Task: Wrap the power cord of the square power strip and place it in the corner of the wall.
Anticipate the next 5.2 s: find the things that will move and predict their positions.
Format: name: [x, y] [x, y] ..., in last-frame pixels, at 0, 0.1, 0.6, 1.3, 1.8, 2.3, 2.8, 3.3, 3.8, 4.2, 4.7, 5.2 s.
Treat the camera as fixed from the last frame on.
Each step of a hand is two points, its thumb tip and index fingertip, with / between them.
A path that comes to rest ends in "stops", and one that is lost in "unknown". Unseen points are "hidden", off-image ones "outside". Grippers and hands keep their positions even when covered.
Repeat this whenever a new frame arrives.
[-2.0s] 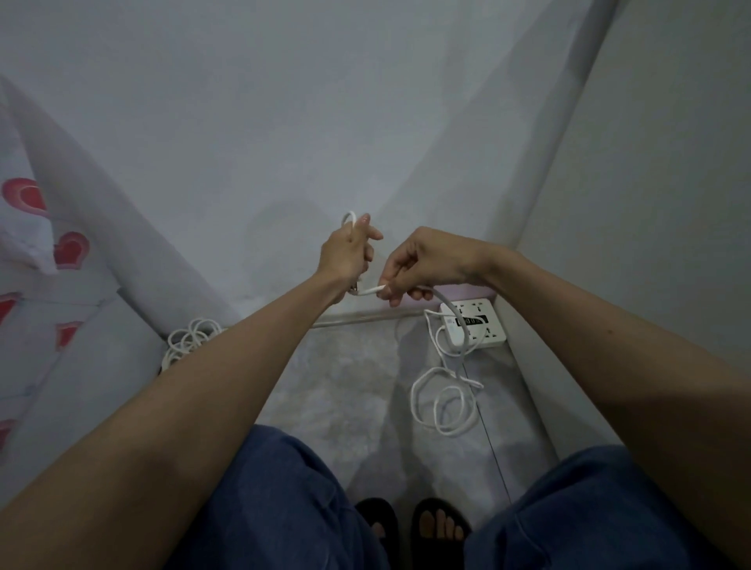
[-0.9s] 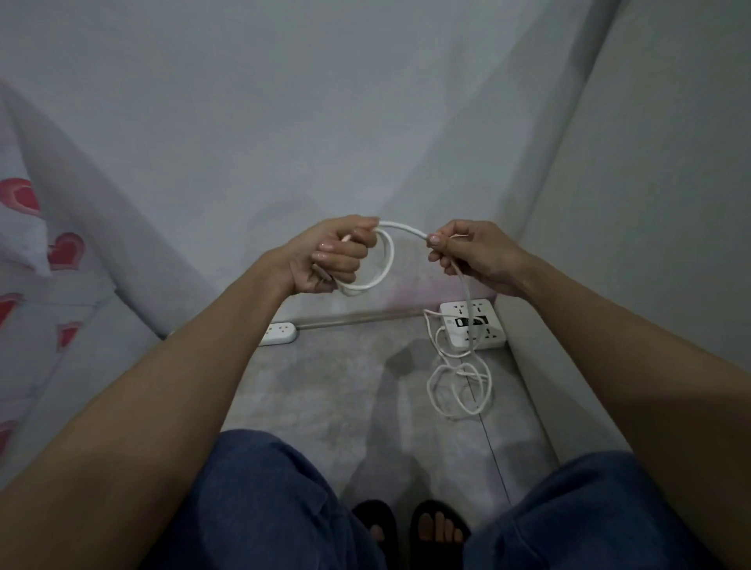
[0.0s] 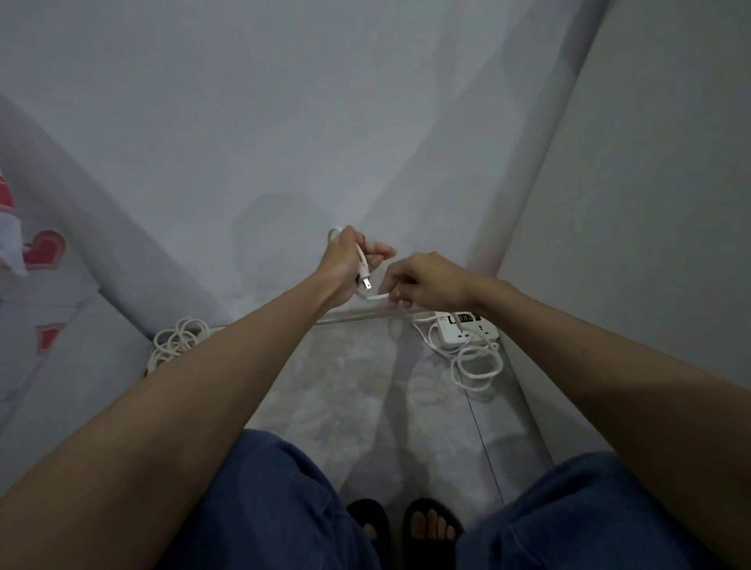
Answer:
white power cord of the square strip: [358, 264] [359, 262] [381, 275] [359, 230] [357, 234] [354, 252] [359, 264] [333, 260] [363, 297] [369, 223] [354, 246] [392, 289]
left hand: [356, 241]/[362, 244] [359, 234]/[369, 249] [406, 264]/[391, 301] [361, 203]/[350, 212] [341, 221]/[325, 211] [345, 223]/[359, 233] [393, 260]/[382, 280] [376, 265]/[347, 283] [386, 282]/[372, 304] [354, 208]/[341, 212] [355, 214]/[367, 235] [422, 312]/[385, 320]
right hand: [402, 290]/[386, 293] [398, 293]/[394, 284] [406, 296]/[412, 278] [441, 295]/[442, 292] [430, 304]/[421, 298] [388, 302]/[404, 293] [407, 307]/[428, 305] [428, 297]/[432, 299] [504, 255]/[497, 259] [416, 298]/[423, 299] [396, 299]/[391, 294] [434, 281]/[443, 288]

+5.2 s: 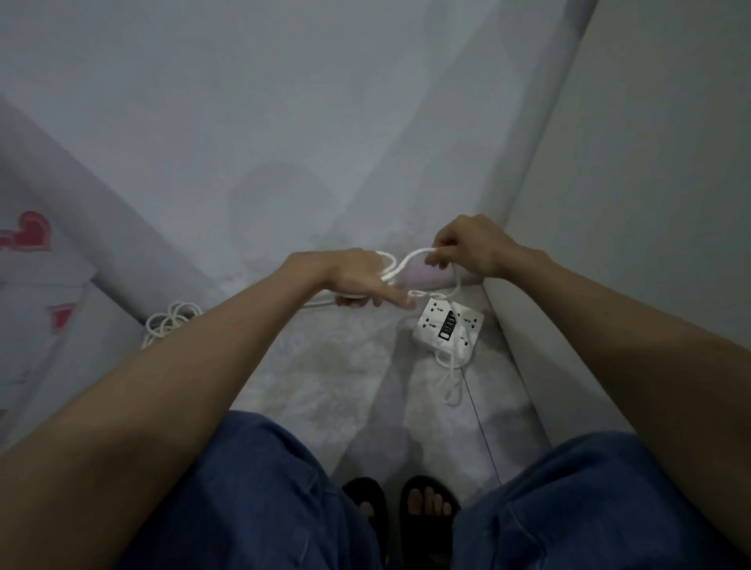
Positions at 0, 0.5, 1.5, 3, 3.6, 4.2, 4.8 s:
white square power strip: [448, 328] [448, 328] [430, 347] [397, 402] [399, 416] [408, 420] [443, 406]
white power cord of the square strip: [383, 268] [376, 217] [282, 212] [355, 251] [386, 271] [393, 248] [334, 208]
left hand: [414, 292]/[376, 300] [382, 190]/[381, 189] [271, 195]/[262, 192] [378, 258]/[381, 267] [413, 251]/[402, 273] [384, 212]/[393, 232] [304, 196]/[308, 202]
right hand: [426, 260]/[436, 267] [431, 270]/[435, 289] [446, 295]/[442, 308] [381, 259]/[394, 283] [420, 221]/[423, 248] [419, 260]/[420, 277] [430, 273]/[418, 261]

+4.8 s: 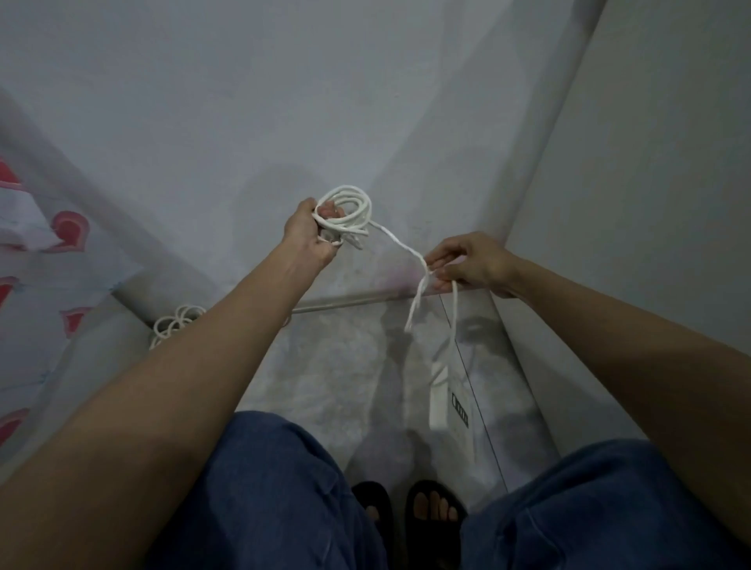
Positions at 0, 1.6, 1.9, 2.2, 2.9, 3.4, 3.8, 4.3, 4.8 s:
white square power strip: [452, 411] [434, 392] [424, 379] [435, 412] [483, 406] [422, 384] [435, 395] [446, 404] [414, 403]
white power cord of the square strip: [344, 214] [291, 247] [267, 274] [265, 259] [293, 253] [356, 258] [380, 286] [369, 254] [346, 253]
right hand: [439, 278]/[427, 266] [412, 240]/[413, 261] [460, 241]/[472, 259] [447, 244]/[443, 253] [425, 305]/[432, 308] [381, 248]/[381, 262] [437, 203]/[434, 231] [452, 207]/[459, 242] [448, 211]/[454, 230]

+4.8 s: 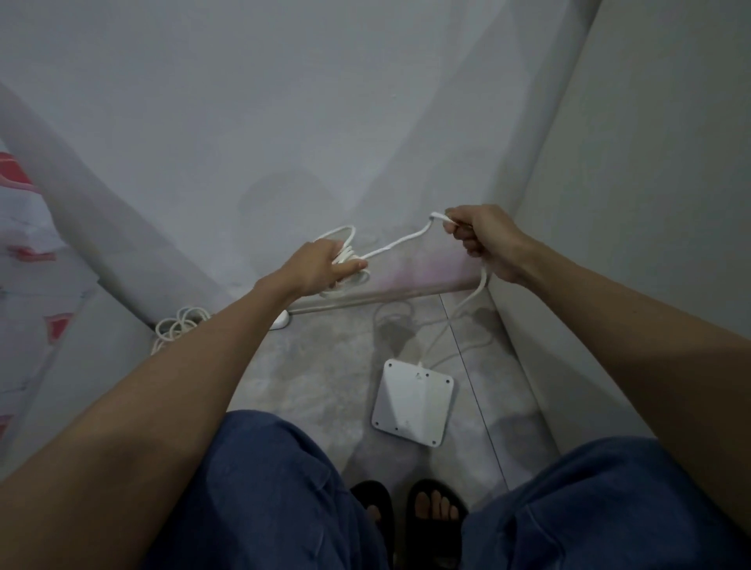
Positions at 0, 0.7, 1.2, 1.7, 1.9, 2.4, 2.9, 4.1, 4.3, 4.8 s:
white square power strip: [413, 402] [409, 404] [395, 419] [417, 433] [434, 415] [441, 345] [456, 352] [444, 300] [437, 293] [463, 287]
white power cord of the square strip: [344, 254] [375, 236] [354, 204] [378, 225] [385, 263] [397, 263] [371, 216] [375, 270] [374, 276] [398, 287]
left hand: [362, 261]/[338, 274] [369, 200]/[365, 221] [328, 197]/[338, 197] [407, 236]/[403, 242] [408, 266]/[395, 286] [408, 223]/[402, 249] [343, 185]/[362, 195] [393, 310]/[384, 280] [388, 302]/[386, 276] [400, 312]/[403, 304]
right hand: [444, 210]/[450, 229] [452, 208]/[458, 238] [422, 299]/[422, 310] [393, 282]/[403, 299] [419, 299]/[422, 295] [432, 310]/[435, 309] [419, 335]/[424, 305] [451, 293]/[440, 275] [460, 285]/[442, 271] [459, 288]/[453, 293]

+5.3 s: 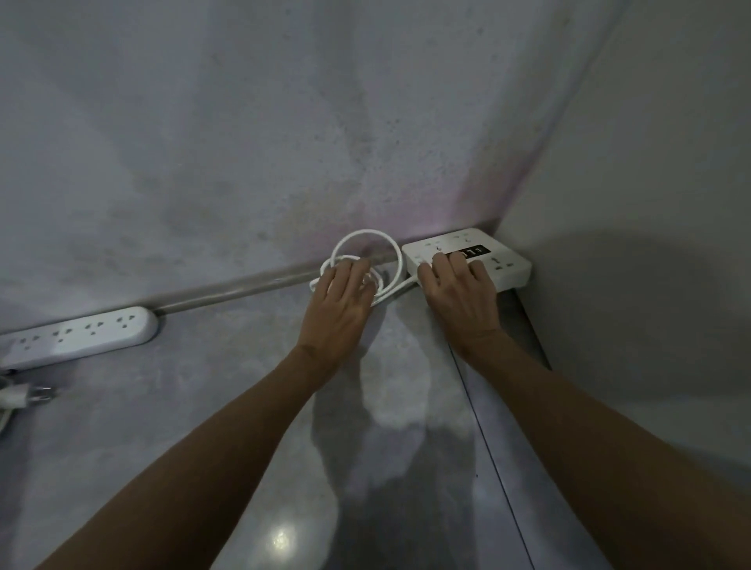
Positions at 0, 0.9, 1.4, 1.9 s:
white power cord of the square strip: [359, 264] [362, 283] [370, 279] [372, 277]
left hand: [360, 299]/[363, 283] [390, 298]/[382, 279] [397, 291]/[383, 279] [395, 294]/[390, 268]
right hand: [445, 280]/[434, 279] [430, 314]/[426, 282] [431, 311]/[434, 279] [429, 306]/[433, 277]

